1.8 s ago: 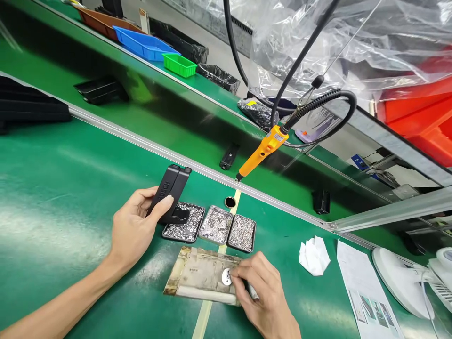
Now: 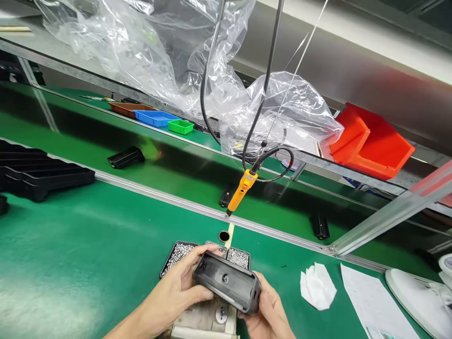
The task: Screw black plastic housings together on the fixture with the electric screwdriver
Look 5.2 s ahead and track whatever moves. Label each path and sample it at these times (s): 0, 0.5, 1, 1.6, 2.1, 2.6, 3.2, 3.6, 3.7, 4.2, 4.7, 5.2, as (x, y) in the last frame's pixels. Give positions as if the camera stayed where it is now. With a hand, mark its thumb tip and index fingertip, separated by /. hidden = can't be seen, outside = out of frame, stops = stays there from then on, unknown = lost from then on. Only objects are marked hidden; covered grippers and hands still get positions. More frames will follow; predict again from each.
black plastic housing: (227, 281) (229, 309) (221, 313) stops
small metal washer: hidden hidden hidden hidden hidden hidden (210, 247) hidden hidden hidden hidden (223, 312)
left hand: (216, 291)/(217, 246) (209, 323)/(217, 287) (202, 331)/(213, 287) (205, 327)/(215, 284) (207, 256)/(207, 261) (211, 259)/(212, 259) (211, 243)/(208, 252) (217, 280)/(210, 299) (216, 295)/(210, 317) (196, 323)/(218, 305) (199, 328)/(221, 303) (209, 338)/(230, 309)
right hand: (265, 295)/(243, 271) (245, 328)/(249, 289) (238, 335)/(238, 292) outside/(238, 296) (266, 282)/(250, 275) (258, 281)/(248, 275) (255, 281)/(247, 275) stops

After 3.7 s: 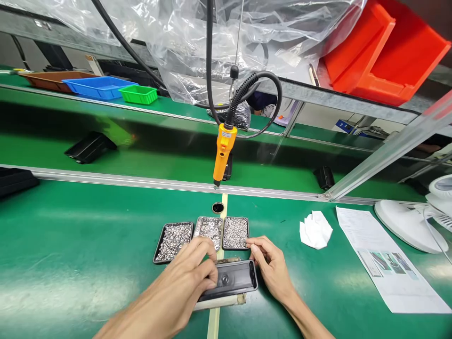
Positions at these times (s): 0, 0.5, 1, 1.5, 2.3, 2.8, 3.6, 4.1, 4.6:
orange electric screwdriver: (223, 153) (223, 153) (223, 153) (223, 153) (223, 153) (223, 153) (257, 200) (244, 205) (237, 206)
left hand: (212, 271)/(209, 291) (197, 299)/(217, 278) (201, 302)/(220, 275) (214, 307)/(230, 278) (173, 244)/(177, 248) (180, 238)/(183, 247) (212, 255)/(207, 261) (207, 254)/(204, 262) (197, 255)/(208, 259)
right hand: (253, 245)/(246, 241) (252, 245)/(245, 241) (252, 245)/(245, 241) (252, 245)/(244, 241) (252, 246)/(247, 241) (215, 174)/(229, 157) (235, 188)/(230, 203) (215, 198)/(214, 210) (205, 202)/(203, 210)

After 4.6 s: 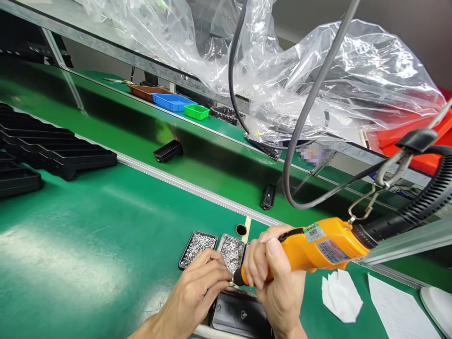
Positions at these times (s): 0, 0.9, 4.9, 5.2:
black plastic housing: (242, 316) (242, 316) (249, 306) (242, 310)
orange electric screwdriver: (304, 250) (301, 251) (268, 201) (284, 204)
small silver screw: (232, 283) (231, 285) (240, 224) (244, 231)
left hand: (226, 277)/(235, 286) (232, 280)/(231, 288) (237, 317)/(241, 291) (239, 330)/(243, 288)
right hand: (271, 234)/(267, 241) (267, 236)/(262, 242) (256, 193)/(258, 199) (267, 193)/(270, 199)

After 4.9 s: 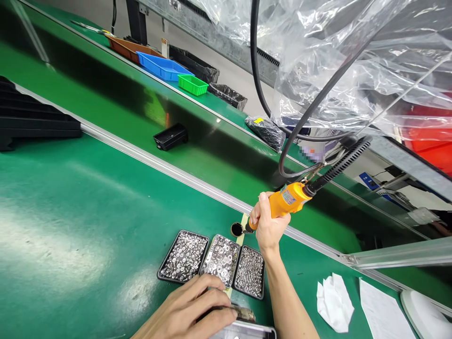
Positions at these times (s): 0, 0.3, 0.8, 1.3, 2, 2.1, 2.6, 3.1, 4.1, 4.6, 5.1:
black plastic housing: (244, 332) outside outside outside outside outside outside outside outside outside outside
orange electric screwdriver: (278, 204) (303, 213) outside outside outside outside outside hidden hidden outside outside
small silver screw: (240, 231) (248, 242) outside outside outside outside outside outside outside outside outside
left hand: outside/(236, 318) outside/(240, 319) outside/(237, 322) outside/(236, 326) outside/(238, 323) outside/(238, 324) outside/(236, 325) outside/(233, 331) outside/(232, 329) stops
right hand: (263, 193)/(264, 200) (283, 198)/(284, 205) (343, 307)/(334, 320) (311, 318)/(306, 337) outside outside outside unknown

